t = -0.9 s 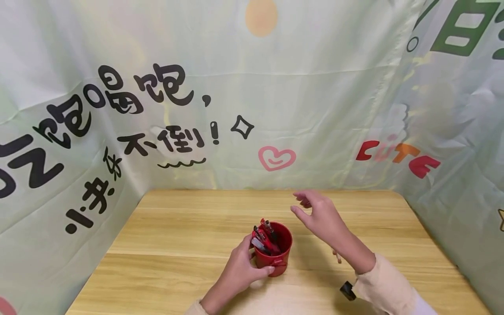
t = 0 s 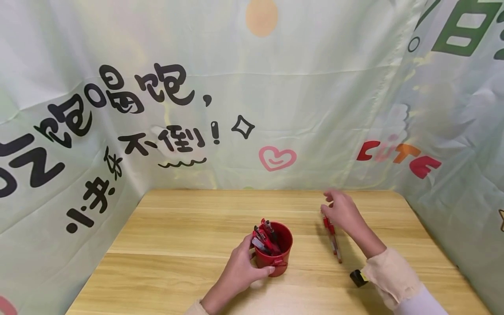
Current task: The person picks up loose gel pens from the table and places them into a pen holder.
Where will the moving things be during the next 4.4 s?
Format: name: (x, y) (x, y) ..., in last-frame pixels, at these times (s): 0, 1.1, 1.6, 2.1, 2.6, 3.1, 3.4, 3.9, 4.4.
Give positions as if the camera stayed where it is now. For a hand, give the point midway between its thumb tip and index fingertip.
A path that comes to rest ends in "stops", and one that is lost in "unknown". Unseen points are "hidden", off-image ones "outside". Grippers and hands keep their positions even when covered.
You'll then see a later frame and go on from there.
red gel pen: (335, 240) (336, 239) (337, 239) (339, 238) (337, 230) (327, 219) (321, 214) (313, 207) (301, 199)
right hand: (327, 200) (337, 218) (336, 226) (338, 226) (336, 212) (323, 198) (317, 192) (308, 190) (303, 188)

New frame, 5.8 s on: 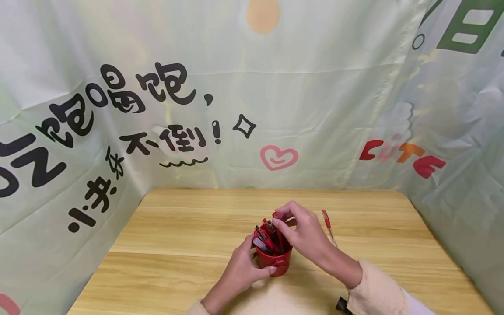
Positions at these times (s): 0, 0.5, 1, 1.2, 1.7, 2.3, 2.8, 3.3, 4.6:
right hand: (279, 221) (278, 229) (276, 233) (276, 234) (276, 232) (278, 229) (292, 217) (316, 204) (330, 215)

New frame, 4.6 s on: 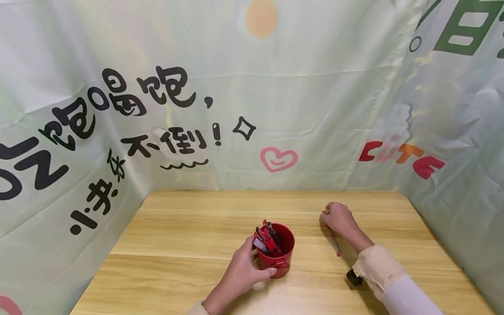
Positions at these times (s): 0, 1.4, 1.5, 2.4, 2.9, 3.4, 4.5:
red gel pen: (332, 235) (328, 229) (328, 228) (309, 216) (296, 208) (287, 210) (272, 233)
right hand: (330, 216) (319, 211) (318, 210) (300, 202) (292, 201) (283, 207) (270, 233)

